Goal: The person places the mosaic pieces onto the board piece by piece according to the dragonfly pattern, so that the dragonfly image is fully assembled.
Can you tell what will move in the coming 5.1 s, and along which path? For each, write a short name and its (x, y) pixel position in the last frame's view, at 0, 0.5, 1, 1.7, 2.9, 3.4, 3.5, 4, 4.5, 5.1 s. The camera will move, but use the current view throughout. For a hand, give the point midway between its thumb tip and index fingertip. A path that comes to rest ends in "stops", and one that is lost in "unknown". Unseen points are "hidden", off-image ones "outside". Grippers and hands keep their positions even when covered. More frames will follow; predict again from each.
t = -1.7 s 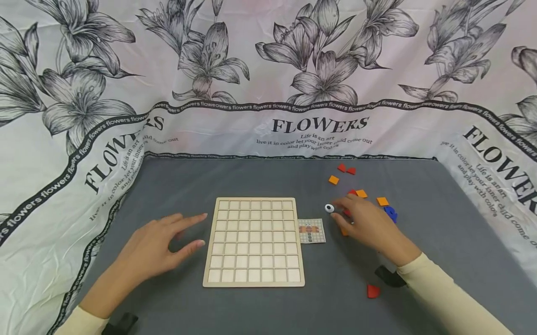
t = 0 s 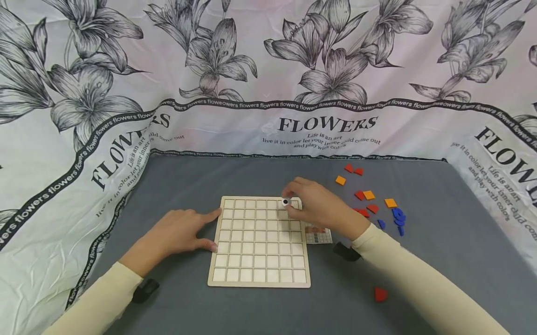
white eye piece: (285, 202) (259, 207) (249, 212) stops
right hand: (289, 204) (263, 208) (252, 214) (252, 215) (303, 212) (363, 223) (368, 227) stops

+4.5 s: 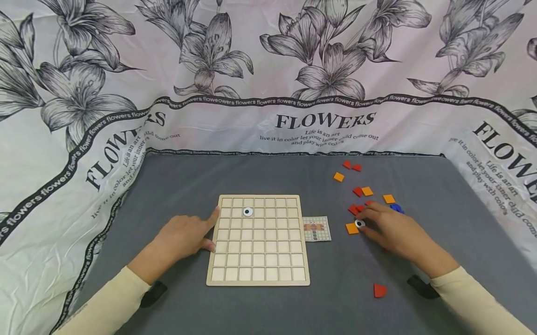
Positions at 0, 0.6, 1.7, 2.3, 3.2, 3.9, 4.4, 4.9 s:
white eye piece: (359, 223) (360, 224) (299, 207) (264, 208) (258, 211) stops
right hand: (361, 226) (365, 225) (302, 209) (269, 209) (261, 212) (262, 214) (264, 216) (294, 211)

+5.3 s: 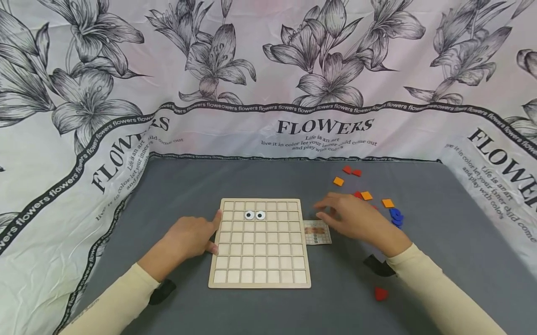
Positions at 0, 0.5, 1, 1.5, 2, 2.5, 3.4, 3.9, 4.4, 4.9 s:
red quarter-circle piece: hidden (362, 214) (362, 214) (362, 214) (362, 214) (361, 216) (362, 217) (361, 218) (363, 218) (348, 215)
right hand: (320, 213) (364, 210) (383, 217) (370, 215) (366, 217) (364, 217) (363, 220) (362, 221) (365, 222) (350, 220)

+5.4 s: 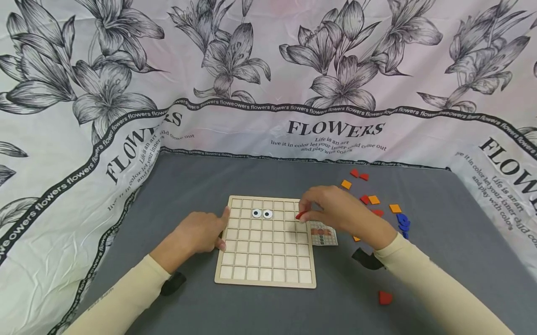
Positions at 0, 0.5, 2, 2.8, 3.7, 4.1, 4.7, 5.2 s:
red quarter-circle piece: (300, 216) (263, 219) (256, 226) stops
right hand: (306, 219) (269, 218) (263, 227) (307, 218) (368, 219) (382, 213) (363, 217) (363, 222)

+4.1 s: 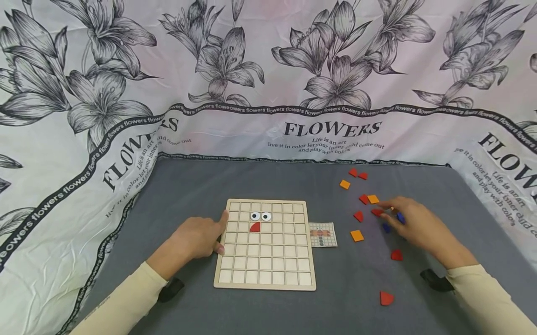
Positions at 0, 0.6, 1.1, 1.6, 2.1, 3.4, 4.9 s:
red quarter-circle piece: (358, 217) (358, 217) (360, 219) (358, 222) (330, 226) (254, 237) (253, 238)
right hand: (381, 213) (361, 217) (362, 221) (362, 226) (333, 229) (262, 236) (259, 236)

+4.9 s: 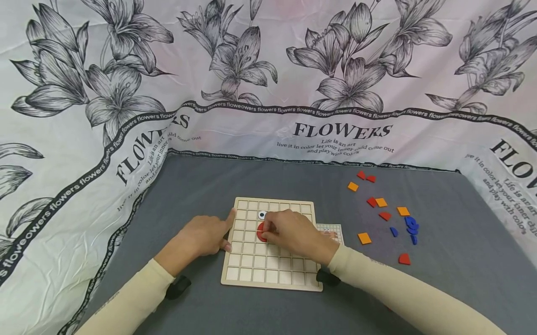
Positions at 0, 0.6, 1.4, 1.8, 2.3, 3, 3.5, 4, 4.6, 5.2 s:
red quarter-circle piece: (385, 216) (385, 216) (385, 216) (385, 216) (385, 216) (387, 216) (384, 214) (346, 213) (299, 211) (275, 224)
right hand: (267, 235) (266, 237) (289, 236) (337, 214) (387, 211) (387, 217) (384, 217) (347, 215) (301, 215) (278, 222)

